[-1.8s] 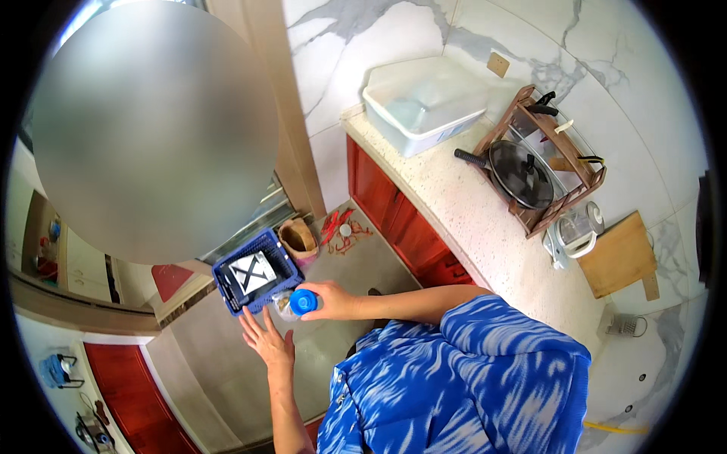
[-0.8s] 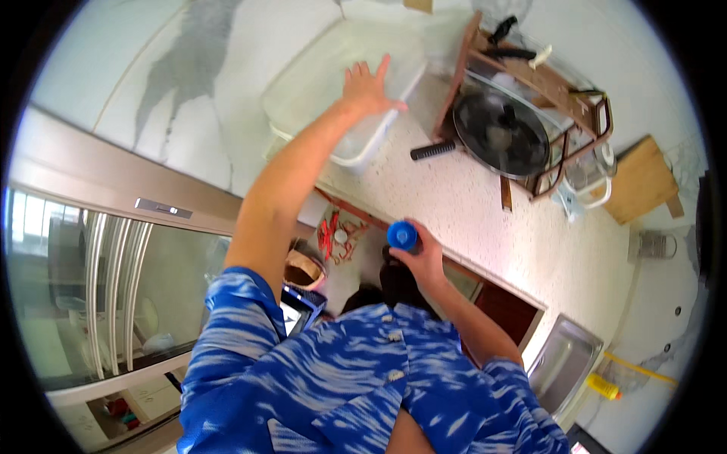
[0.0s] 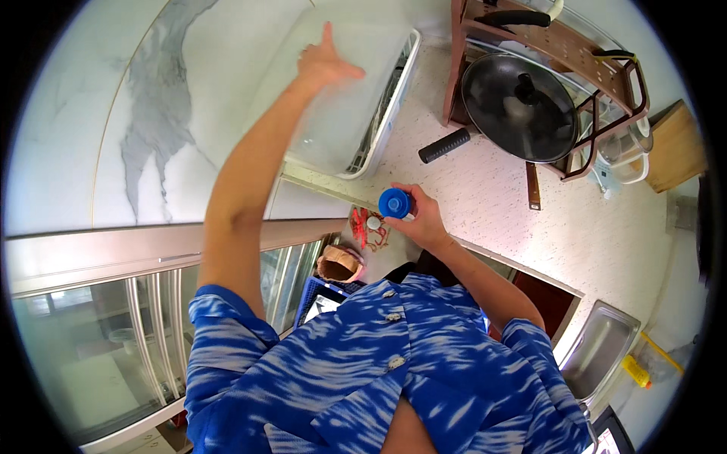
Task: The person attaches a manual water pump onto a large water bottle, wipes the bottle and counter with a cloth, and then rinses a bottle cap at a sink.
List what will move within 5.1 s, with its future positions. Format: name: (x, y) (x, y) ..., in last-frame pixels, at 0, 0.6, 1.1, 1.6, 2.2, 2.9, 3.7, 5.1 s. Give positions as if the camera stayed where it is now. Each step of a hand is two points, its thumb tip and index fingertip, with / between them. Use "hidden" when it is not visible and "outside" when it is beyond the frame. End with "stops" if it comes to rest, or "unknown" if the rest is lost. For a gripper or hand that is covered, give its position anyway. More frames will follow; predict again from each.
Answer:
blue bottle cap: (394, 204) (366, 135) hidden hidden (336, 131) hidden hidden hidden
translucent dish box lid: (335, 91) (293, 74) (300, 69) (301, 69) (318, 76) (339, 84) (345, 78) hidden
left hand: (356, 73)/(321, 26) (294, 46)/(267, 18) (295, 51)/(264, 24) (296, 52)/(266, 25) (314, 60)/(277, 26) (374, 96)/(346, 45) (384, 85)/(357, 36) (545, 328)/(558, 338)
right hand: (387, 220)/(394, 188) (351, 148)/(366, 123) (332, 148)/(327, 131) (335, 147)/(333, 132) (336, 160)/(339, 152) (412, 191)/(413, 191) (444, 251)/(445, 252) (492, 402)/(491, 401)

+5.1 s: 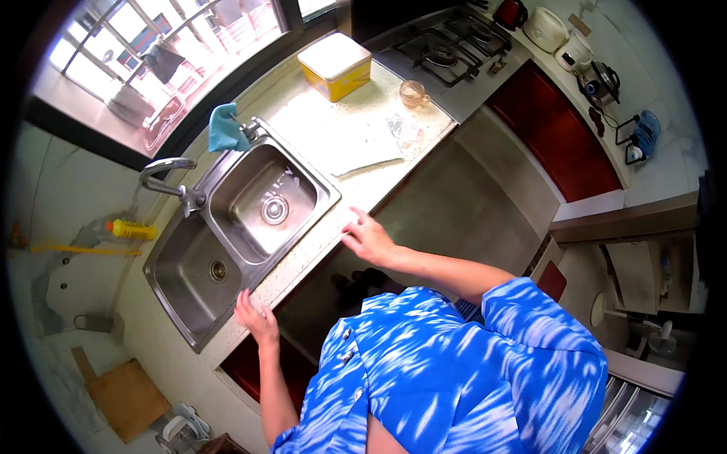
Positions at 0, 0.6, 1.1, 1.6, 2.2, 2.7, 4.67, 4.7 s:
brown cloth: (596, 120) (596, 120) (596, 120) (596, 120) (596, 120) (596, 120) (596, 135) (596, 135)
left hand: (263, 308)/(246, 291) (264, 179)/(245, 165) (301, 183)/(292, 162) (387, 148)/(394, 129) (520, 148)/(532, 137) (530, 121)/(537, 113) (583, 149)/(585, 139) (583, 149)/(585, 139)
right hand: (344, 239)/(345, 233) (359, 197)/(360, 197) (417, 146)/(419, 147) (471, 180)/(473, 182) (547, 197)/(548, 198) (570, 148)/(574, 148) (626, 192)/(621, 189) (627, 193)/(621, 189)

